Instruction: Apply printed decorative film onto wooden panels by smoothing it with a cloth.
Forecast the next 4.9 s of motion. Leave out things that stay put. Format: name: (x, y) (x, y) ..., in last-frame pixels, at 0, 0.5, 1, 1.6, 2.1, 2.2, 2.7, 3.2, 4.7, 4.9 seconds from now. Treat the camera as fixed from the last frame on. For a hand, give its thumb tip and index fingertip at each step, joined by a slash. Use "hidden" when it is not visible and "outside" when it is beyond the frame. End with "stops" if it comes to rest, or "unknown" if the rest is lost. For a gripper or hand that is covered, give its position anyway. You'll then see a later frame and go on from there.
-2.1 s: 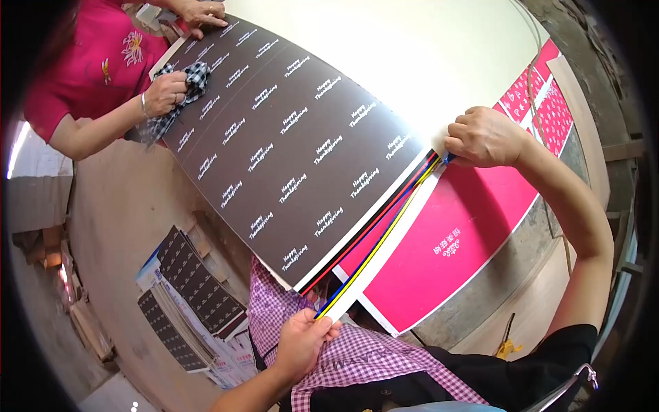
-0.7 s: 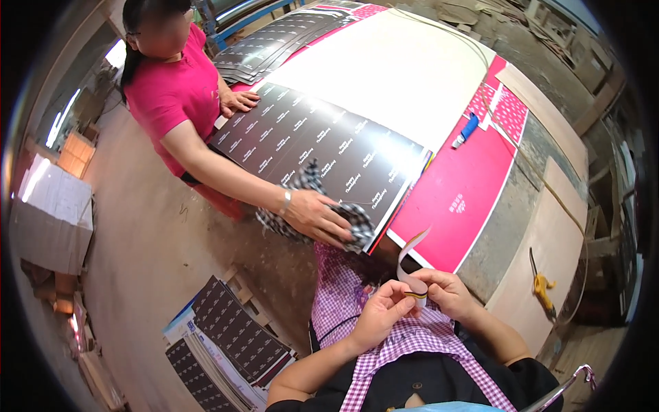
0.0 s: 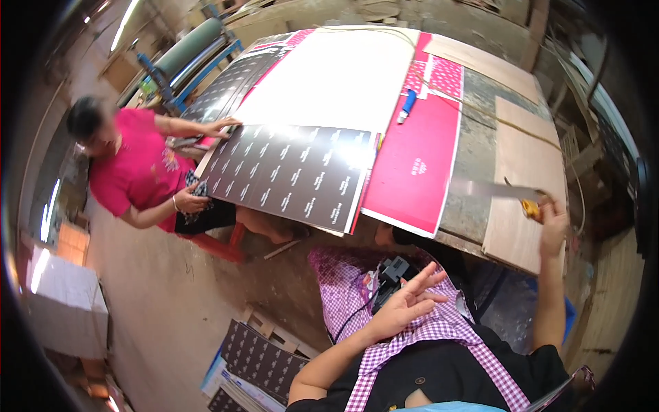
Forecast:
white trim strip with coloured stripes: (496, 191) (546, 299) hidden hidden hidden hidden hidden hidden hidden hidden
yellow air blow gun: (531, 209) (531, 209) (531, 209) (527, 200) (560, 224) (563, 202) (531, 155) (530, 117) (552, 217) (555, 202)
thin reddish plywood panel: (525, 180) (525, 180) (525, 180) (525, 180) (525, 180) (525, 180) (523, 191) hidden (518, 192) (518, 192)
left hand: (431, 303)/(434, 264) (433, 276)/(438, 260) (477, 257)/(489, 229) (486, 263)/(496, 240) (501, 230)/(501, 196) (510, 222)/(507, 188) (512, 181)/(497, 151) unknown
right hand: (544, 200)/(540, 191) (551, 323)/(549, 325) (554, 323)/(561, 325) (530, 215)/(534, 195) (570, 235)/(570, 232) (574, 216)/(574, 212) (541, 165)/(541, 165) (535, 127)/(540, 127) (563, 224)/(567, 221) (556, 213)/(561, 209)

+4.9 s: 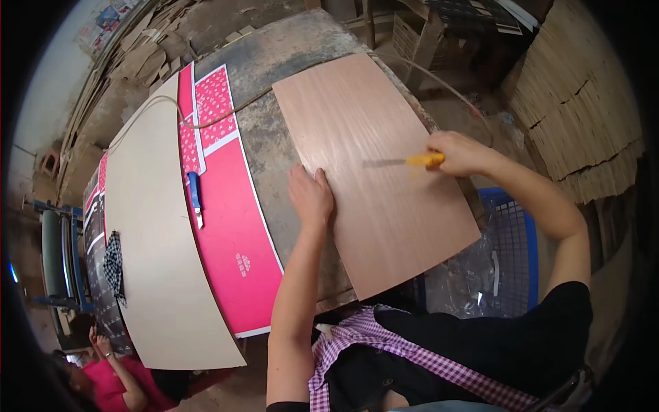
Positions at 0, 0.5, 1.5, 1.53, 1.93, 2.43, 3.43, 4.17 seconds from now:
yellow air blow gun: (424, 160) (431, 151) (400, 221) (398, 204) (393, 235) (372, 221) hidden hidden
thin reddish plywood panel: (373, 173) (376, 173) (338, 210) (339, 212) (338, 209) (339, 204) (272, 178) (204, 285)
left hand: (321, 172)/(300, 165) (334, 198)/(321, 189) (309, 260)/(310, 250) (310, 260)/(312, 249) (308, 256)/(309, 246) (309, 254)/(308, 246) (244, 284)/(241, 259) (268, 378)/(258, 378)
right hand: (434, 171)/(437, 159) (431, 160)/(436, 147) (417, 224)/(426, 205) (410, 212)/(421, 193) (408, 244)/(416, 220) (381, 233)/(389, 209) (419, 129)/(364, 143) (266, 287)/(238, 296)

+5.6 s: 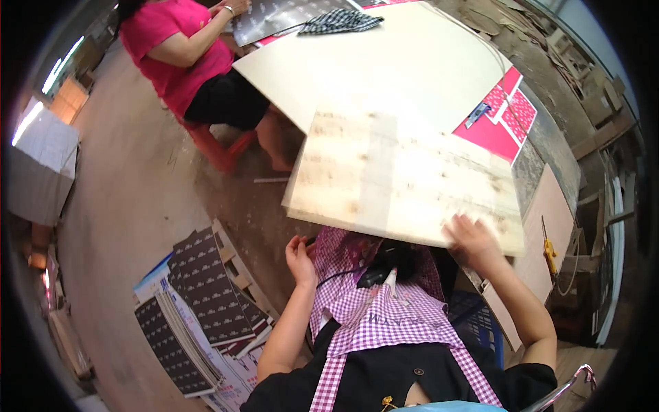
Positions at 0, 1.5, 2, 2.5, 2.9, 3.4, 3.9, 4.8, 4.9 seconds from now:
thin reddish plywood panel: (407, 185) (352, 118) (348, 119) (348, 113) (350, 106) (350, 105) (346, 107) (377, 116) (377, 116)
brown printed film sheet: hidden (131, 88) (131, 88) (131, 88) (131, 88) (131, 88) (131, 88) (262, 57) (263, 55)
left hand: (300, 241)/(298, 235) (342, 230)/(343, 225) (355, 209)/(337, 192) (384, 206)/(351, 186) (375, 189)/(335, 177) (380, 193)/(338, 180) (383, 195)/(343, 182) (248, 219)/(271, 193) (243, 223)/(269, 192)
right hand: (466, 235)/(456, 219) (420, 104)/(421, 97) (442, 143)/(449, 133) (444, 137)/(448, 133) (430, 142)/(436, 134) (428, 142)/(434, 132) (428, 142)/(433, 132) (401, 145)/(399, 131) (395, 138)/(393, 126)

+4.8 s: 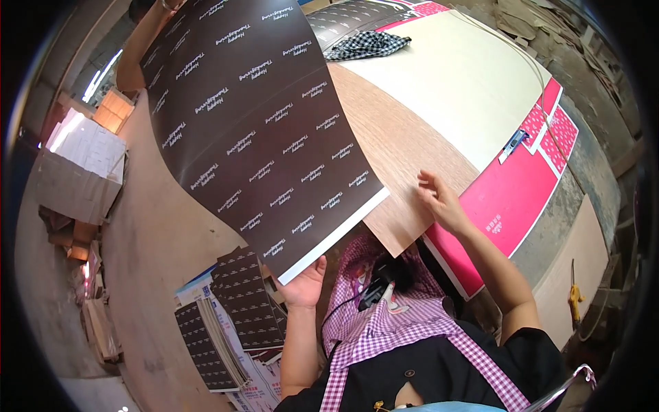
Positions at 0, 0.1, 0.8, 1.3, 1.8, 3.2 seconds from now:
brown printed film sheet: (257, 134) (257, 134) (340, 134) (422, 170) (367, 163) (371, 159)
left hand: (269, 261)/(290, 238) (262, 266)/(288, 238) (340, 286)/(350, 273) (361, 294)/(368, 286) (353, 267)/(362, 262) (354, 268)/(372, 262)
right hand: (418, 191)/(419, 173) (413, 183)/(414, 168) (469, 177)/(464, 179) (504, 160)/(500, 164) (503, 142)/(506, 145) (516, 115)/(502, 99)

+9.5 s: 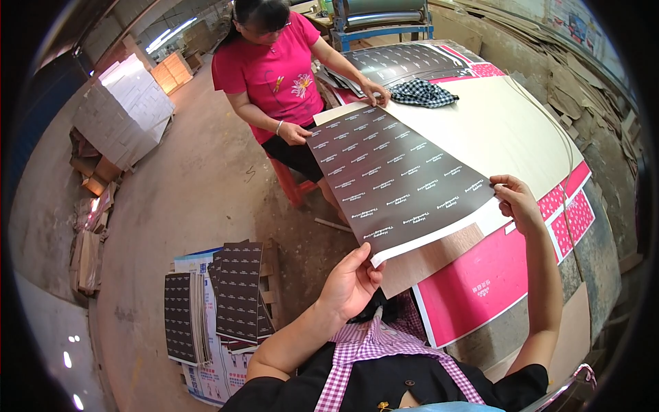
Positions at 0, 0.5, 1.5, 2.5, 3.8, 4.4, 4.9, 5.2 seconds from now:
brown printed film sheet: (391, 177) (392, 178) (390, 176) (389, 176) (390, 176) (390, 168) (388, 163) (391, 160)
left hand: (364, 245)/(372, 246) (363, 245)/(372, 248) (362, 244)/(371, 244) (362, 245)/(370, 245) (360, 244)/(368, 243) (349, 232)/(359, 230) (342, 219)/(351, 216) (340, 212)/(347, 210)
right hand: (497, 186)/(492, 182) (498, 185)/(492, 182) (496, 187)/(490, 184) (494, 186)/(489, 184) (492, 184)/(486, 180) (492, 176)/(487, 171) (495, 162)/(488, 156) (494, 162)/(487, 156)

